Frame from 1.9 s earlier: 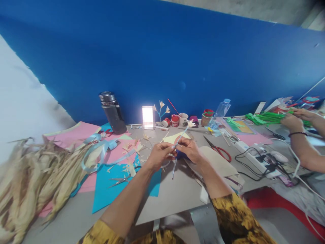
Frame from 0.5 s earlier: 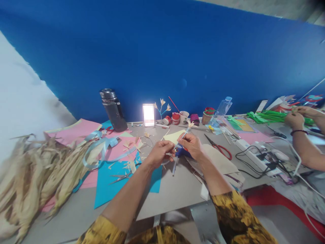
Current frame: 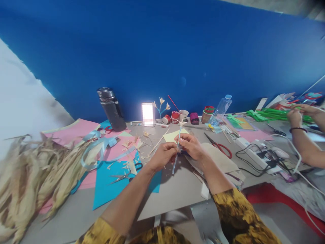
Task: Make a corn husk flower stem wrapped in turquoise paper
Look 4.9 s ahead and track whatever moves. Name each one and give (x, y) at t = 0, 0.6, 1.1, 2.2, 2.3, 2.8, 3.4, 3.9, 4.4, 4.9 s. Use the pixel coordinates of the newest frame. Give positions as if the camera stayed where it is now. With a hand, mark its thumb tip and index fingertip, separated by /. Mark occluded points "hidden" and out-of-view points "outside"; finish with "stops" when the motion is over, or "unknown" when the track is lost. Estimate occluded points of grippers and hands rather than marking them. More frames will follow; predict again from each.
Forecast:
corn husk flower with turquoise-wrapped stem: (180, 134) (180, 133) (180, 135) (181, 135) (180, 136) (183, 133) (165, 131) (153, 132) (167, 133) (159, 130)
blue hot glue gun: (180, 151) (180, 151) (180, 151) (180, 151) (180, 151) (180, 151) (181, 151) (182, 147) (186, 142) (186, 134)
left hand: (180, 151)/(177, 154) (180, 152)/(175, 153) (183, 152)/(174, 153) (184, 154)/(180, 156) (184, 155)/(180, 157) (177, 145)/(173, 150) (168, 145)/(165, 146) (162, 141)/(159, 143) (176, 144)/(171, 147) (167, 140)/(164, 142)
right hand: (178, 141)/(176, 142) (176, 143)/(179, 146) (177, 142)/(177, 146) (179, 143)/(178, 145) (179, 144)/(177, 146) (181, 136)/(179, 138) (178, 144)/(182, 145) (183, 152)/(186, 151) (186, 147)/(189, 147) (189, 137)/(181, 140)

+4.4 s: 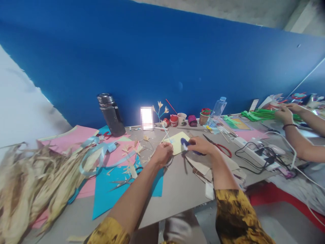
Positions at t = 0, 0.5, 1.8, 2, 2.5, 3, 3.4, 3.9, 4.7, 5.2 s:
corn husk flower with turquoise-wrapped stem: (167, 135) (159, 132) stops
blue hot glue gun: (186, 144) (186, 134) (182, 137) stops
left hand: (177, 146)/(171, 149) (167, 141)/(164, 144) stops
right hand: (187, 148)/(189, 149) (189, 137)/(182, 141) (184, 141)/(182, 148) (184, 140)/(181, 147) (184, 140)/(183, 149) (184, 140)/(184, 150) (184, 140)/(181, 147) (183, 140)/(181, 147) (184, 140)/(182, 148) (183, 141)/(184, 150)

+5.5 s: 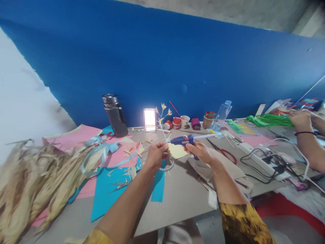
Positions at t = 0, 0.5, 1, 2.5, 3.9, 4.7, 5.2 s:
corn husk flower with turquoise-wrapped stem: (164, 134) (160, 132) (168, 128) (179, 133) (164, 132) (163, 138) (163, 135)
blue hot glue gun: (185, 141) (183, 146) (186, 154) stops
left hand: (172, 144)/(168, 148) (167, 141)/(164, 143) (173, 145)/(170, 148) (182, 150)/(182, 155) (175, 148)/(172, 150) (177, 149)/(174, 151) (171, 143)/(169, 144)
right hand: (186, 145)/(187, 153) (183, 151)/(186, 150) (182, 145)/(182, 147) (180, 146)/(181, 148) (176, 145)/(175, 148) (175, 148)/(176, 151) (176, 145)/(176, 148)

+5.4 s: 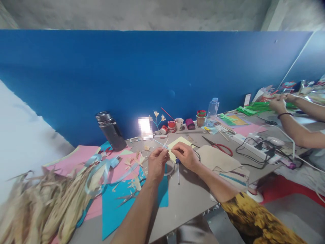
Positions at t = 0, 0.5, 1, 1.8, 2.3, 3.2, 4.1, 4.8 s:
corn husk flower with turquoise-wrapped stem: (158, 142) (157, 141) (162, 137) (159, 144) (168, 139) (172, 142) (182, 139) (172, 138)
left hand: (168, 149)/(166, 152) (166, 150)/(163, 151) (168, 150)/(165, 151) (171, 153)/(165, 154) (171, 153)/(170, 155) (179, 159)/(171, 163) (174, 154)/(171, 163) (175, 155)/(175, 157)
right hand: (173, 150)/(174, 154) (170, 153)/(171, 157) (169, 153)/(172, 159) (167, 158)/(168, 161) (168, 158)/(171, 162) (171, 151)/(174, 154) (182, 142)/(181, 144) (178, 143)/(175, 145)

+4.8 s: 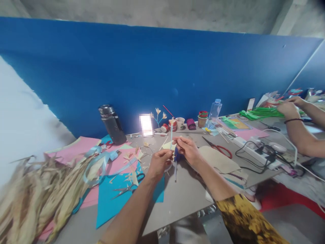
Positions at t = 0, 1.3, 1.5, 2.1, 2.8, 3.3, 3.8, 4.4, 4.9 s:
corn husk flower with turquoise-wrapped stem: (172, 135) (168, 138) (176, 139) (176, 138) (179, 136) (177, 137) (174, 139) stops
left hand: (173, 152)/(173, 154) (170, 153)/(172, 153) (174, 157)/(176, 157) (173, 153)/(173, 159) (167, 150)/(165, 155) (172, 152)/(172, 157) (176, 156)/(174, 160) (173, 155)/(170, 158) (173, 154)/(169, 158)
right hand: (177, 140)/(174, 142) (176, 141)/(173, 139) (173, 145)/(173, 146) (172, 145)/(175, 149) (175, 143)/(178, 147) (174, 144)/(178, 148) (173, 146)/(172, 149) stops

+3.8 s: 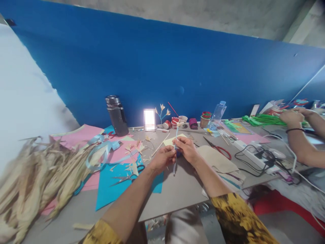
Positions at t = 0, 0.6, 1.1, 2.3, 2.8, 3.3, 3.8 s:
corn husk flower with turquoise-wrapped stem: (177, 134) (178, 134) (177, 134) (143, 125) (140, 129) (143, 127) (161, 137)
left hand: (177, 150)/(174, 154) (174, 149)/(171, 152) (174, 148)/(170, 152) (150, 137)/(147, 137) (150, 140)/(148, 141) (151, 140)/(149, 141) (158, 151)/(159, 152)
right hand: (175, 140)/(173, 143) (175, 141)/(173, 141) (173, 142)/(173, 143) (156, 139)/(158, 143) (159, 144)/(160, 150) (159, 145)/(159, 149) (163, 139)/(164, 142)

